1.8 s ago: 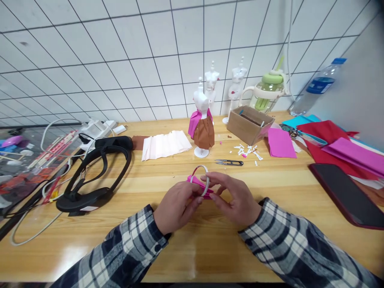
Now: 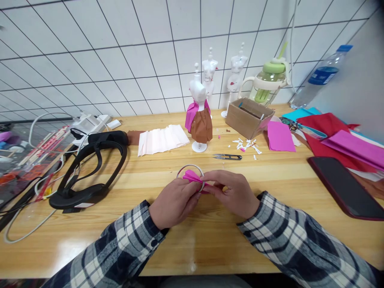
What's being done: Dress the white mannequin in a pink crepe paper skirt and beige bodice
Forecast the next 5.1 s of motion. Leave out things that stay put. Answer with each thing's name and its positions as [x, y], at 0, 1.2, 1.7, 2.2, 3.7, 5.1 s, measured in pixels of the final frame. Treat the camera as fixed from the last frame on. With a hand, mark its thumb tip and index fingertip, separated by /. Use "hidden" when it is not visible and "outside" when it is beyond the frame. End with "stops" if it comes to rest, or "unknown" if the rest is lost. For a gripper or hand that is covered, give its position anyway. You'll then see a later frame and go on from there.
thin roll of double-sided tape: [190, 179] [188, 174] [166, 154] [169, 164] stops
left hand: [199, 194]/[203, 191] [191, 189]/[197, 191] [173, 166]/[175, 164] [201, 194]/[202, 184] [199, 188]/[202, 191] [197, 188]/[200, 191]
right hand: [206, 187]/[201, 180] [208, 189]/[203, 192] [216, 174]/[214, 176] [208, 189]/[208, 187] [215, 175]/[213, 174] [202, 190]/[197, 190]

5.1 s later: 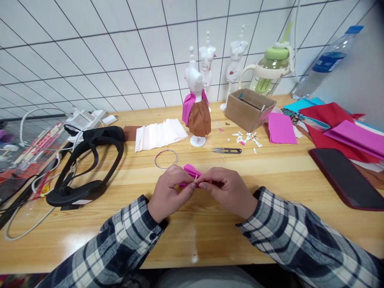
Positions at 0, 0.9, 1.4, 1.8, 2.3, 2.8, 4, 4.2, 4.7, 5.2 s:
left hand: [196, 183]/[198, 186] [196, 186]/[195, 192] [194, 186]/[192, 193] [196, 188]/[197, 193] [197, 186]/[199, 188] [197, 184]/[198, 186] [195, 187]/[200, 188] [191, 187]/[196, 188] [190, 186]/[196, 189] [195, 186]/[195, 191]
right hand: [200, 184]/[195, 185] [201, 185]/[198, 185] [200, 187]/[196, 185] [203, 188]/[201, 189] [201, 186]/[198, 186] [202, 185]/[197, 180] [202, 187]/[198, 186] [202, 188]/[196, 184] [201, 187]/[194, 182] [202, 187]/[198, 186]

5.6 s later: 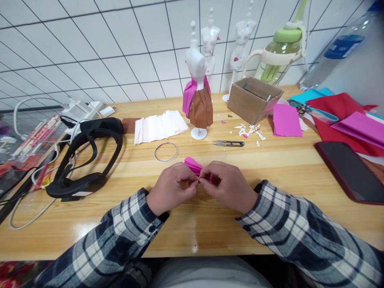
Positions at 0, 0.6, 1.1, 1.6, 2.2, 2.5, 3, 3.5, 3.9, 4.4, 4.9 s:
pleated pink crepe paper piece: [194, 167] [194, 167] [194, 167] [194, 167] [194, 167] [195, 173] [199, 177] [201, 176] stops
small white tape backing strip: [199, 179] [202, 175] [204, 165] [205, 155] stops
left hand: [196, 181]/[196, 184] [196, 183]/[202, 185] [195, 182]/[202, 183] [194, 183]/[204, 183] [197, 181]/[203, 183] [199, 184]/[201, 157] [198, 180]/[204, 179] [198, 182]/[204, 180] [200, 183]/[205, 179] stops
right hand: [203, 181]/[202, 181] [207, 174]/[207, 176] [228, 142]/[226, 137] [204, 172]/[199, 168] [202, 179]/[203, 180] [218, 154]/[211, 150] [214, 169]/[210, 173] [210, 174]/[206, 178] [211, 176]/[209, 182] stops

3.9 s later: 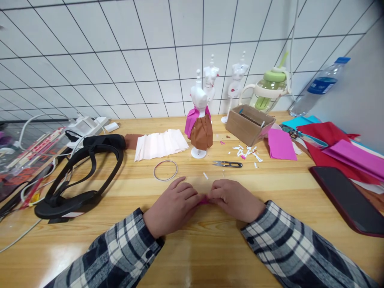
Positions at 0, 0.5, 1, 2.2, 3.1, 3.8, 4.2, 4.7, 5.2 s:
pleated pink crepe paper piece: [202, 201] [203, 197] [203, 200] [202, 197] [203, 199] [202, 191] [198, 188] stops
left hand: [199, 206]/[205, 201] [199, 206]/[207, 202] [199, 206]/[207, 201] [198, 201]/[199, 197] [201, 202]/[202, 199] [193, 195]/[196, 193] [192, 191]/[194, 192] stops
right hand: [211, 198]/[209, 205] [208, 198]/[208, 201] [210, 199]/[209, 203] [209, 206]/[208, 197] [209, 197]/[208, 199] [208, 195]/[203, 188] [210, 193]/[200, 184] [213, 187]/[204, 184] [217, 185]/[204, 179]

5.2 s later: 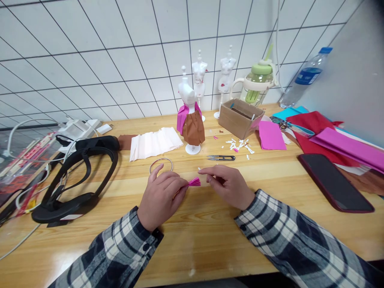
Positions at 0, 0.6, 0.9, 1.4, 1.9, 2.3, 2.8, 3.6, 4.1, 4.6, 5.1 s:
pleated pink crepe paper piece: [190, 183] [187, 184] [197, 194] [193, 199] [196, 200] [196, 200] [197, 200] [194, 197] [206, 153] [222, 144] [224, 139]
white mannequin with brown and pink skirt: [190, 112] [190, 112] [190, 112] [190, 112] [190, 112] [190, 112] [190, 112] [190, 112] [198, 113] [206, 114] [214, 114]
left hand: [185, 186]/[188, 187] [186, 187]/[188, 179] [194, 190]/[194, 182] [192, 186]/[191, 192] [192, 190]/[194, 190] [192, 189]/[197, 189] [192, 189]/[198, 189] [186, 192]/[190, 192] unknown
right hand: [210, 178]/[198, 173] [192, 187]/[191, 177] [200, 186]/[198, 185] [199, 187]/[195, 183] [202, 189]/[193, 178] [200, 189]/[194, 178] [201, 188]/[194, 177] [196, 190]/[195, 186] [213, 131]/[212, 131] [219, 119]/[219, 120] [223, 114]/[224, 115]

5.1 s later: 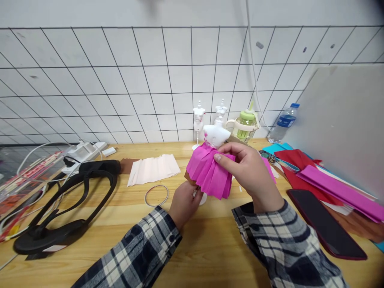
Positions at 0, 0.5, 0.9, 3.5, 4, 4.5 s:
pleated pink crepe paper piece: [216, 176] [220, 178] [215, 185] [205, 189] [201, 189] [208, 171]
white mannequin with brown and pink skirt: [209, 152] [215, 154] [212, 158] [200, 165] [199, 165] hidden
left hand: [201, 189]/[204, 189] [201, 191]/[205, 189] [203, 195]/[202, 200] unknown
right hand: [215, 156]/[216, 156] [219, 156]/[225, 157] [215, 161]/[221, 152] [213, 172]/[210, 174] [209, 171]/[209, 173] [217, 153]/[221, 153]

